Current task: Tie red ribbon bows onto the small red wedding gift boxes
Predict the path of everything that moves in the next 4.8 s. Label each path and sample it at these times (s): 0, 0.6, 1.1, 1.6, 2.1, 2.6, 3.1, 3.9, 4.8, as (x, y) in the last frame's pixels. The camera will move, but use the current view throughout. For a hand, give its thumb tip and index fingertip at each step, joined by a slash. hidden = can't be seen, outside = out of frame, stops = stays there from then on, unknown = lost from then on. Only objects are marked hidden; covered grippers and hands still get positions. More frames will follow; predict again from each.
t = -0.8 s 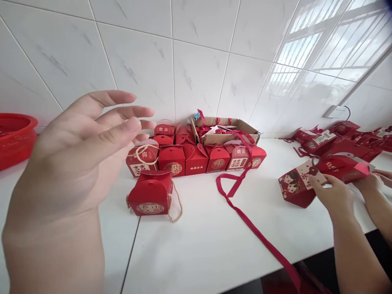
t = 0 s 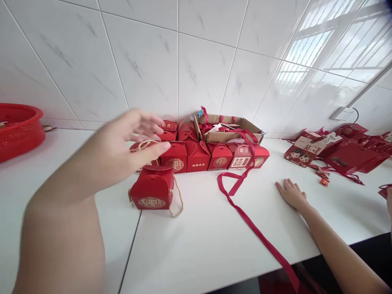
small red gift box with gold rope handles: (153, 189) (162, 194) (193, 198) (196, 195) (196, 195) (194, 194) (195, 190) (192, 192) (191, 192)
red satin ribbon: (247, 220) (246, 223) (230, 210) hidden (239, 171) hidden (233, 182) (224, 185) (221, 194)
left hand: (167, 148)/(161, 128) (175, 199)/(173, 169) (214, 196)/(202, 162) (204, 171)/(178, 182) (212, 165)/(204, 176) (192, 206)/(199, 166) (198, 193)/(188, 165) (202, 188)/(196, 176) (198, 169)/(195, 176)
right hand: (276, 183)/(282, 181) (229, 189)/(240, 193) (224, 162)/(231, 168) (248, 156)/(258, 155) (216, 169)/(213, 168) (225, 159)/(231, 168) (215, 165)/(232, 170) (207, 171)/(225, 172) (201, 170)/(213, 172)

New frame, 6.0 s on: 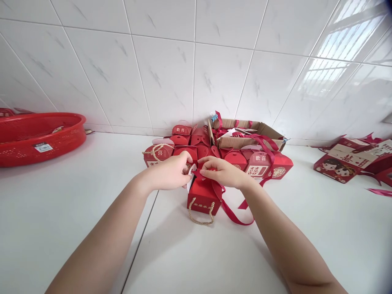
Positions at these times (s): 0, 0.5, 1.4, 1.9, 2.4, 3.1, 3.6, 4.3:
red satin ribbon: (225, 208) (225, 207) (223, 194) (210, 177) (208, 175) (207, 175) (209, 173) (221, 155)
left hand: (193, 178)/(190, 170) (193, 179)/(192, 171) (189, 143)/(187, 148) (166, 123)/(162, 127) (157, 118)/(155, 119) (157, 121)/(155, 112) (164, 124)/(160, 113) (188, 111)/(184, 106)
right hand: (200, 172)/(207, 181) (199, 172)/(205, 180) (215, 188)/(215, 155) (221, 198)/(210, 154) (224, 176)/(216, 163) (236, 166)/(230, 163) (232, 159)/(223, 149) (241, 110)/(238, 121)

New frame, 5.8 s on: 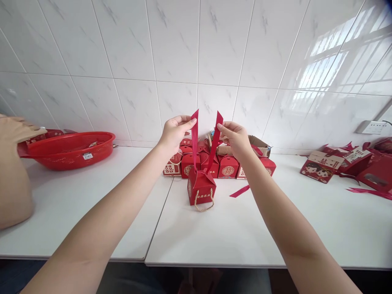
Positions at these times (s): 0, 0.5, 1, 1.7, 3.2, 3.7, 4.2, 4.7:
small red gift box with gold rope handles: (202, 187) (201, 185) (204, 184) (207, 183) (212, 183) (208, 189) (209, 192) (208, 195)
red satin ribbon: (212, 155) (211, 155) (214, 154) (219, 146) (217, 147) (208, 151) (209, 159) (209, 177)
left hand: (199, 120)/(195, 121) (200, 118)/(196, 119) (207, 120)/(202, 119) (215, 124)/(215, 117) (216, 125)/(216, 127) (209, 135)/(212, 134) (190, 142)/(190, 143) (173, 159)/(173, 162)
right hand: (217, 125)/(219, 129) (215, 121)/(218, 127) (216, 120)/(222, 125) (213, 114)/(214, 125) (221, 130)/(211, 127) (210, 138)/(201, 136) (251, 155)/(245, 163) (254, 170)/(253, 180)

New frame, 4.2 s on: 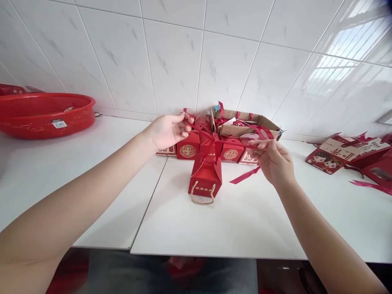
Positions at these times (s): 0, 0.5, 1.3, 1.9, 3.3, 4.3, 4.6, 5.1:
small red gift box with gold rope handles: (206, 177) (206, 175) (207, 176) (209, 169) (209, 174) stops
red satin ribbon: (211, 140) (209, 162) (208, 166) (209, 155) (214, 163) (213, 162) (210, 164) (214, 158)
left hand: (187, 115)/(187, 116) (164, 137)/(163, 141) (165, 150)/(159, 158) (187, 92)/(190, 95) (207, 174)/(205, 163) (204, 160)/(199, 165) (202, 161)/(196, 166) (204, 161)/(200, 165)
right hand: (270, 140)/(259, 150) (265, 157)/(260, 168) (261, 159)/(256, 169) (264, 104)/(263, 100) (215, 168)/(222, 164) (216, 162)/(226, 164) (215, 165)/(226, 167) (225, 156)/(223, 161)

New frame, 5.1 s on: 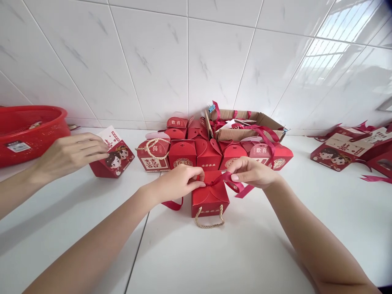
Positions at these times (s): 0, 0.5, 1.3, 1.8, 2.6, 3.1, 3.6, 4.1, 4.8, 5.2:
small red gift box with gold rope handles: (209, 198) (208, 200) (210, 201) (209, 201) (206, 210) (211, 201) (208, 201) (208, 203) (207, 201) (204, 197)
red satin ribbon: (217, 180) (216, 167) (215, 171) (211, 177) (219, 183) (210, 177) (210, 172) (206, 177) (211, 178) (209, 175)
left hand: (205, 183)/(200, 187) (203, 183)/(199, 190) (210, 170)/(202, 179) (198, 181)/(186, 185) (213, 158)/(213, 156) (209, 171)/(203, 174) (209, 175)/(207, 169) (208, 178)/(209, 168) (207, 171)/(209, 168) (207, 178)/(202, 176)
right hand: (231, 179)/(230, 184) (228, 166)/(223, 165) (211, 180)/(210, 179) (212, 177)/(207, 185) (209, 176)/(212, 188) (208, 172)/(215, 177) (207, 175)/(213, 171) (207, 177)/(204, 179) (209, 174)/(207, 181) (209, 171)/(206, 176)

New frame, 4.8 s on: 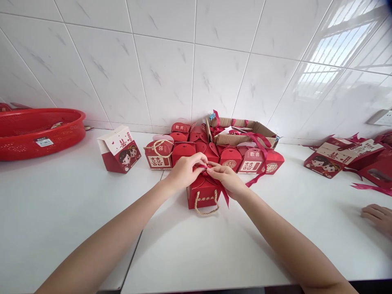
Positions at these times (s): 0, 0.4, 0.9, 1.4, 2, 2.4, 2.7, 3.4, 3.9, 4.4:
red satin ribbon: (208, 173) (207, 171) (205, 181) (206, 183) (206, 184) (206, 182) (205, 182) (205, 192) (210, 184) (212, 183)
left hand: (205, 167)/(207, 165) (205, 174)/(200, 172) (200, 176)/(205, 179) (201, 179)/(203, 182) (197, 177)/(200, 180) (196, 177)/(197, 181) (198, 176)/(202, 179) (197, 176)/(203, 181) (201, 176)/(205, 176) (210, 179)/(207, 181)
right hand: (206, 169)/(205, 176) (207, 168)/(205, 173) (213, 180)/(212, 183) (220, 184)/(237, 190) (210, 175)/(209, 176) (212, 182)/(208, 179) (217, 178)/(208, 178) (226, 185)/(201, 188) (220, 175)/(207, 172) (211, 172)/(211, 173)

